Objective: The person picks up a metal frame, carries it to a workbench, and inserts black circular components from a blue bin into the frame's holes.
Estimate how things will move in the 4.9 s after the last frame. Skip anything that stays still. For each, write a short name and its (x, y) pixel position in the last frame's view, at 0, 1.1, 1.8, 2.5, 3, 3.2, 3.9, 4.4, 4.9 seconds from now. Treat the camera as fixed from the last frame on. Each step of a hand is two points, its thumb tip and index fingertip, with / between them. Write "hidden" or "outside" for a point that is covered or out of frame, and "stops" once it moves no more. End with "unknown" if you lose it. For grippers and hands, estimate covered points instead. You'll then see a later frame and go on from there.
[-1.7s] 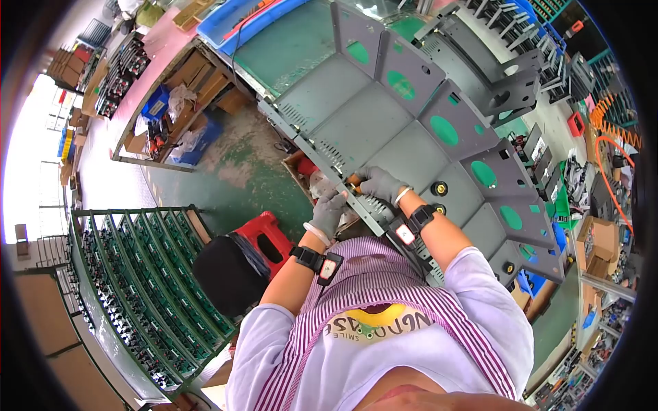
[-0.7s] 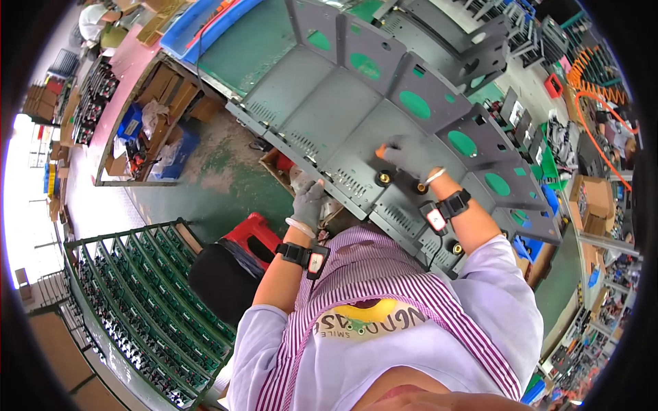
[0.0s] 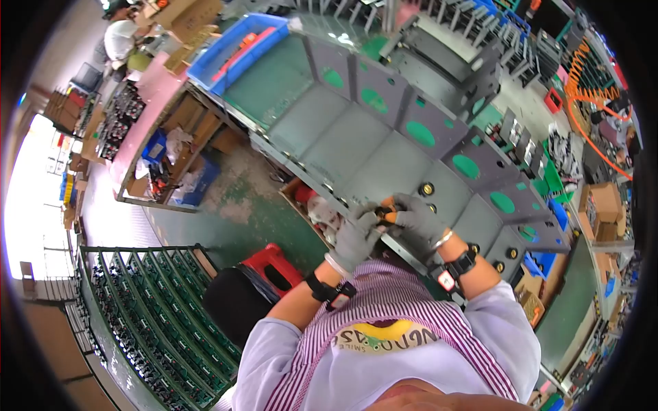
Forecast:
black round foot with brass center: (382, 214) (366, 229) (355, 239) (375, 222) stops
left hand: (382, 228)/(378, 220) (353, 228)/(368, 219) (351, 235)/(357, 235) (378, 239)/(378, 232) (368, 241)/(370, 237) (369, 241)/(369, 238) (366, 227)/(371, 232) stops
right hand: (387, 217)/(385, 210) (370, 231)/(369, 214) (376, 210)/(373, 208) (377, 223)/(372, 216) (382, 227)/(374, 219) (380, 226)/(371, 218) (381, 220)/(376, 220) stops

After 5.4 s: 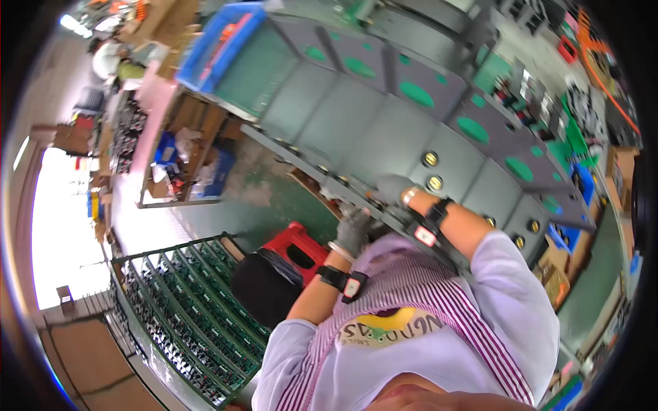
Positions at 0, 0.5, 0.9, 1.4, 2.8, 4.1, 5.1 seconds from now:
black round foot with brass center: (435, 183) (435, 183) (435, 183) (435, 183) (435, 183) (414, 214) (518, 229)
left hand: (365, 211)/(370, 210) (369, 211)/(372, 206) (368, 211)/(372, 206) (365, 208)/(373, 206) (377, 220)/(373, 213) (396, 222)/(402, 215) (502, 240)/(509, 232)
right hand: (369, 195)/(380, 196) (381, 201)/(376, 198) (380, 199)/(374, 197) (378, 199)/(375, 196) (374, 198)/(376, 199) (411, 227)/(417, 205) (518, 259)/(520, 245)

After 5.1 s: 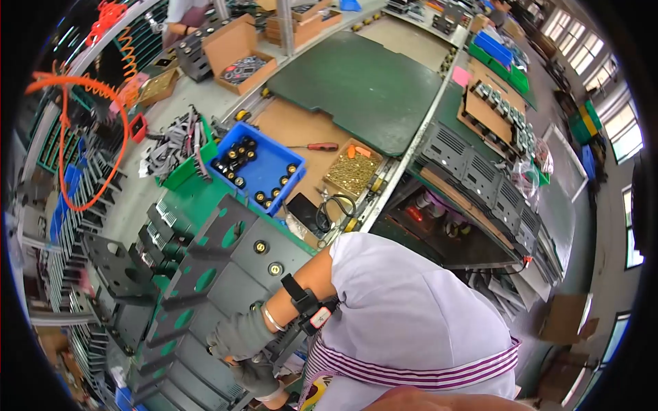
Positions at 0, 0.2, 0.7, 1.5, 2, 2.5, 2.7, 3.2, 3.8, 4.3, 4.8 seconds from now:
black round foot with brass center: (216, 349) (220, 348) (210, 357) (262, 392) (247, 381) (245, 384) (244, 385) (247, 380) (247, 376) (245, 380) (247, 381)
left hand: (227, 361)/(227, 344) (219, 359)/(222, 341) (224, 375)/(223, 358) (267, 397)/(264, 390) (257, 390)/(257, 384) (258, 388)/(255, 382) (253, 387)/(256, 383) (252, 388)/(252, 381) (253, 388)/(250, 381) (249, 390)/(256, 386) (254, 386)/(252, 382)
right hand: (235, 356)/(226, 349) (213, 312)/(206, 307) (223, 368)/(219, 364) (243, 375)/(244, 375) (249, 378)/(247, 378) (247, 382)/(245, 379) (246, 384)/(246, 381) (250, 380)/(248, 380) (248, 378)/(248, 376) (236, 381)/(248, 372) (226, 367)/(234, 364)

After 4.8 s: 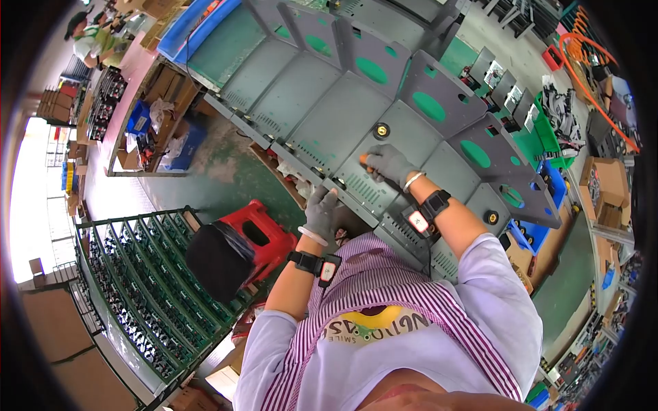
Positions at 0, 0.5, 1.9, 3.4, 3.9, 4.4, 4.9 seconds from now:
right hand: (364, 158)/(364, 166) (350, 176)/(346, 178) (346, 184)/(339, 175) (351, 174)/(353, 170) (353, 170)/(347, 165) (348, 180)/(339, 174) (342, 176)/(341, 176)

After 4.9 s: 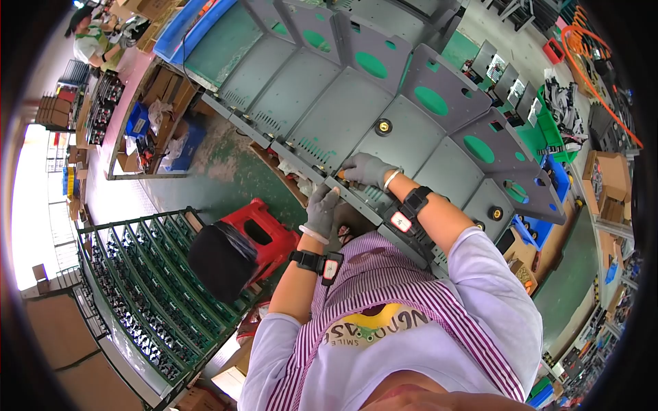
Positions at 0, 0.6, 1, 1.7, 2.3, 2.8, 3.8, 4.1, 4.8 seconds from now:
black round foot with brass center: (382, 127) (382, 127) (382, 127) (382, 127) (384, 131) (436, 211) (389, 232) (387, 236) (363, 230)
left hand: (339, 191)/(340, 194) (336, 191)/(340, 182) (335, 189)/(339, 190) (384, 150)/(380, 140) (388, 138)/(385, 130) (422, 221)/(431, 210) (374, 218)/(393, 213) (371, 222)/(390, 217) (349, 228)/(363, 220)
right hand: (343, 175)/(343, 174) (346, 161)/(357, 179) (366, 189)/(362, 184) (483, 224)/(479, 215) (486, 294)/(487, 288) (437, 214)/(447, 199) (406, 236)/(394, 217) (394, 239)/(387, 221) (405, 203)/(398, 188)

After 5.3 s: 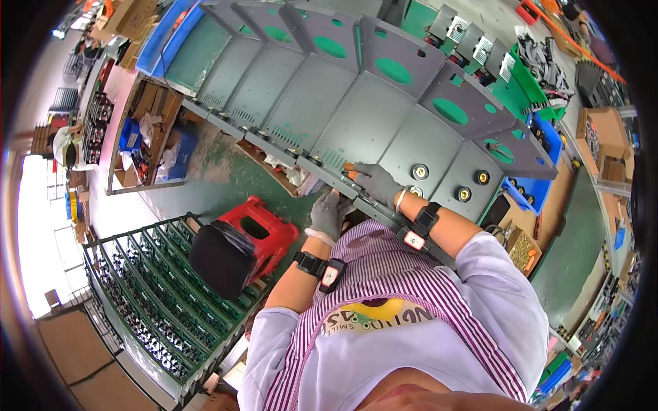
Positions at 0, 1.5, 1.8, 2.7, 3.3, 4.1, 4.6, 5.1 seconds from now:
black round foot with brass center: (419, 172) (419, 172) (419, 172) (419, 172) (423, 170) (380, 249) hidden hidden
left hand: (337, 191)/(344, 189) (342, 185)/(349, 183) (343, 185)/(351, 182) (344, 185)/(351, 178) (348, 204)/(343, 198) (381, 269)/(389, 255) (405, 232)/(417, 213) (414, 212)/(427, 202)
right hand: (354, 178)/(350, 172) (354, 179)/(347, 174) (357, 178)/(351, 176) (352, 167)/(366, 180) (425, 185)/(421, 163) (388, 252)/(392, 233) (408, 227)/(417, 217) (430, 230)/(437, 215)

